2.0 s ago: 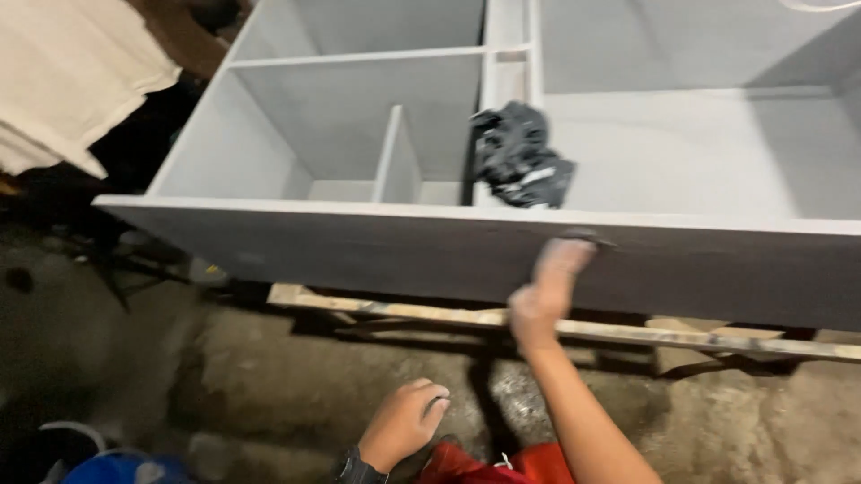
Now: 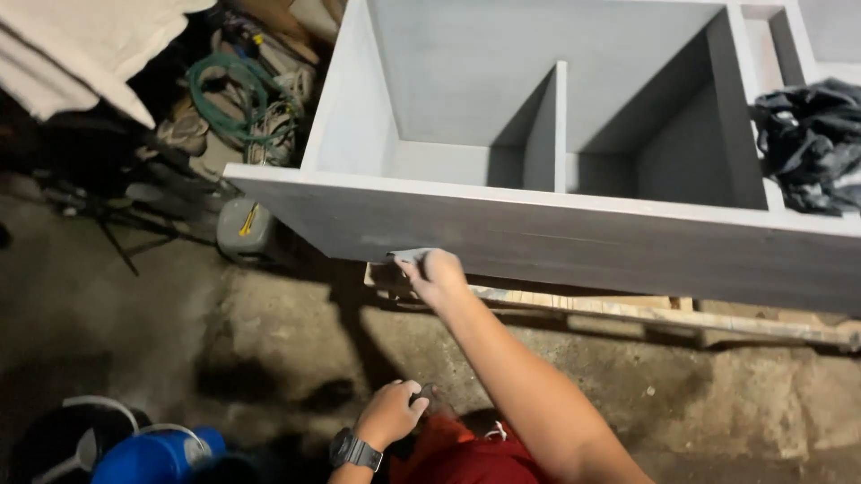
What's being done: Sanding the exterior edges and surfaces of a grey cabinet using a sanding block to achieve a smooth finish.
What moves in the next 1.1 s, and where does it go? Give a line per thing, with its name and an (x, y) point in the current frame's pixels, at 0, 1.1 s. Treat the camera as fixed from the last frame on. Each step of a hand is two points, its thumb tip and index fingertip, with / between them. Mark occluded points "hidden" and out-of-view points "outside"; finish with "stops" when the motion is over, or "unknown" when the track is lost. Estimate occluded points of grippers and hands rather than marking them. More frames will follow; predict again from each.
grey sandpaper pad: (410, 258) (459, 283)
left hand: (425, 398)/(417, 398) (481, 409)/(473, 404)
right hand: (416, 262)/(414, 256) (468, 289)/(458, 281)

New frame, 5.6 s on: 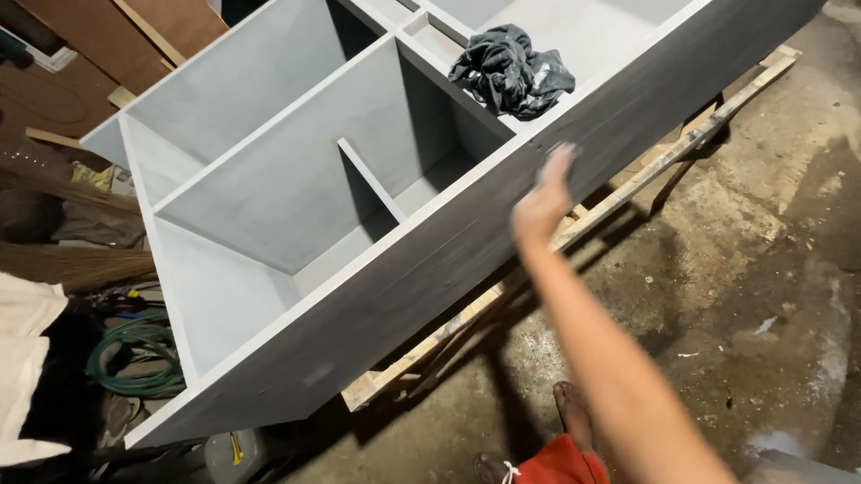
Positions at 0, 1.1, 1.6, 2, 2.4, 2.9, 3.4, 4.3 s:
grey sandpaper pad: (557, 163) (611, 112) (297, 368) (460, 229) (593, 123) (490, 200) (537, 174) (398, 283)
right hand: (546, 177)/(560, 146) (601, 125)/(618, 93) (314, 385)/(277, 387) (470, 237)/(450, 220) (574, 139)/(593, 107) (498, 228)/(490, 193) (527, 194)/(544, 154) (396, 315)/(390, 274)

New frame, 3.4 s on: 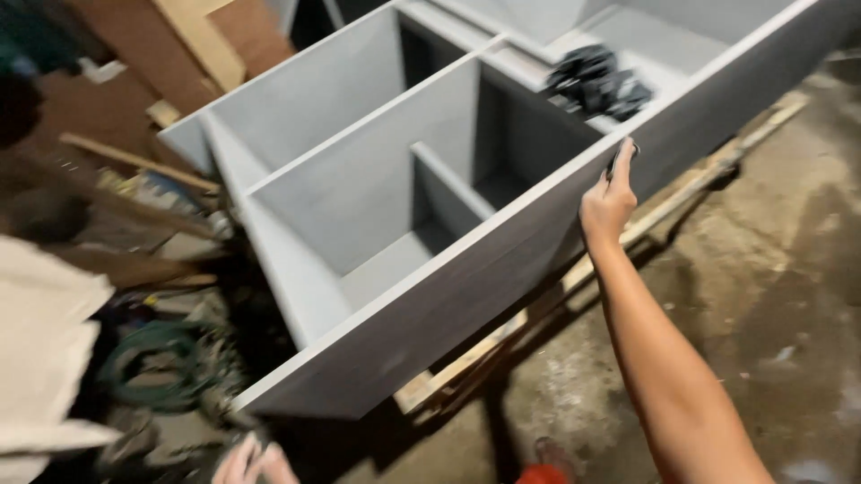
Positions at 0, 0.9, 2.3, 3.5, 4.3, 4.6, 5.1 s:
grey sandpaper pad: (622, 157) (496, 248) (365, 315) (441, 288) (354, 333) (280, 391) (281, 417)
right hand: (609, 176)/(631, 138) (486, 283)/(493, 237) (350, 350)/(361, 310) (428, 307)/(445, 281) (333, 362)/(344, 324) (282, 416)/(277, 382) (280, 440)/(282, 407)

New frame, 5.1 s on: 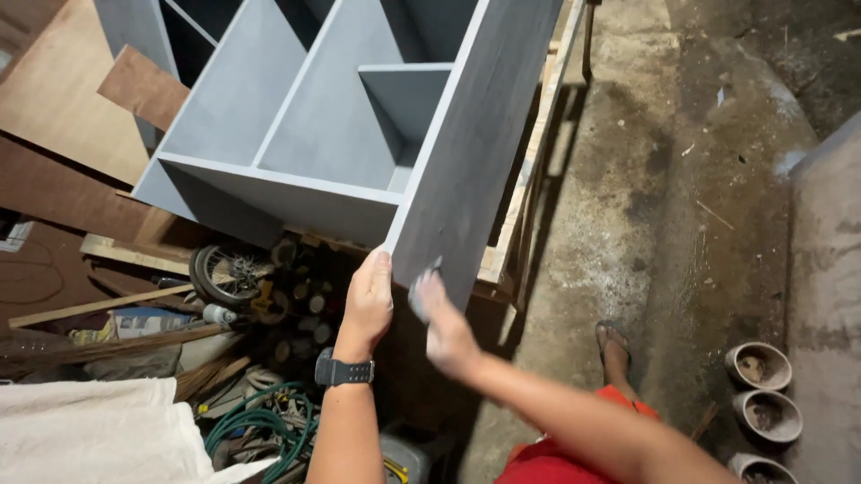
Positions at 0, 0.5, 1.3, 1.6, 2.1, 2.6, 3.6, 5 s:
grey sandpaper pad: (425, 288) (430, 286) (461, 202) (448, 261) (470, 223) (479, 212) (477, 225) (463, 299)
right hand: (436, 309)/(421, 276) (436, 302)/(428, 269) (461, 226)/(464, 198) (448, 274)/(452, 244) (465, 243)/(470, 218) (477, 229)/(481, 210) (475, 246)/(478, 222) (469, 306)/(464, 309)

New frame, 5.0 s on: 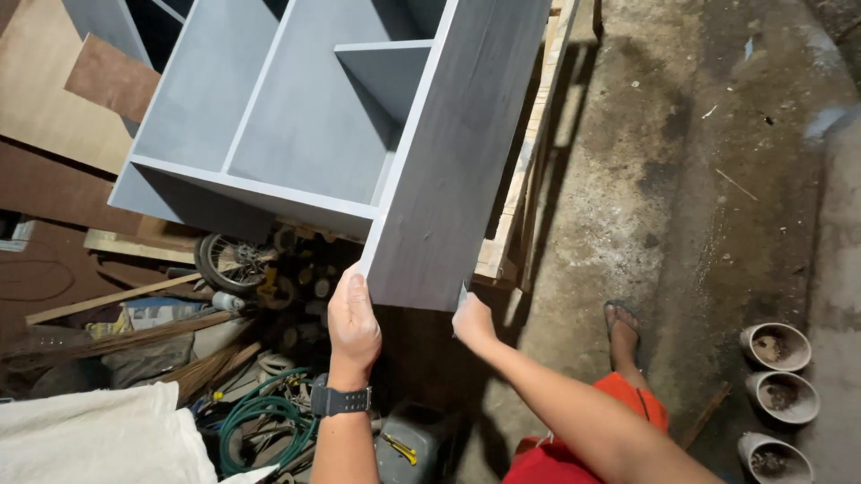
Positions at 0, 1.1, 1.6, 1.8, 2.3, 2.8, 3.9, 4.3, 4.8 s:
grey sandpaper pad: (463, 294) (401, 253) (431, 143) (407, 234) (440, 130) (472, 17) outside (462, 132) (452, 171)
left hand: (353, 275)/(382, 260) (322, 337)/(346, 316) (313, 347)/(324, 322) (329, 292)/(331, 266) (422, 196)/(387, 169) (435, 193)/(395, 162) (448, 142)/(399, 126) (433, 136)/(403, 123) (435, 135)/(402, 119)
right hand: (469, 302)/(464, 304) (426, 291)/(394, 246) (434, 174)/(427, 131) (393, 273)/(402, 215) (453, 153)/(436, 115) (480, 62)/(467, 6) (500, 3)/outside (475, 157)/(459, 115) (460, 194)/(443, 167)

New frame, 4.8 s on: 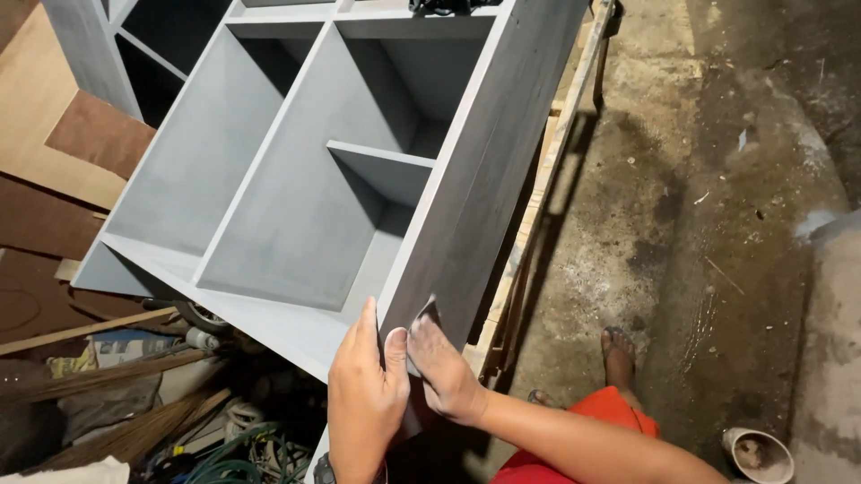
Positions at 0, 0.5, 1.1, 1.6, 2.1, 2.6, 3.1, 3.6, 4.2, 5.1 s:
grey sandpaper pad: (422, 329) (457, 262) (467, 221) (495, 135) (506, 73) (501, 53) (509, 41) (503, 102) (488, 115) (515, 80)
left hand: (399, 334)/(369, 298) (403, 337)/(369, 303) (404, 334)/(370, 301) (401, 327)/(369, 299) (439, 228)/(405, 213) (436, 191)/(419, 184) (426, 187)/(416, 186) (426, 189)/(413, 190) (429, 191)/(412, 190) (445, 199)/(425, 192)
right hand: (428, 356)/(413, 325) (456, 286)/(459, 251) (465, 248)/(471, 211) (487, 159)/(496, 128) (501, 100)/(509, 68) (500, 91)/(493, 51) (512, 80)/(505, 33) (511, 131)/(503, 85) (506, 141)/(487, 100) (509, 103)/(517, 79)

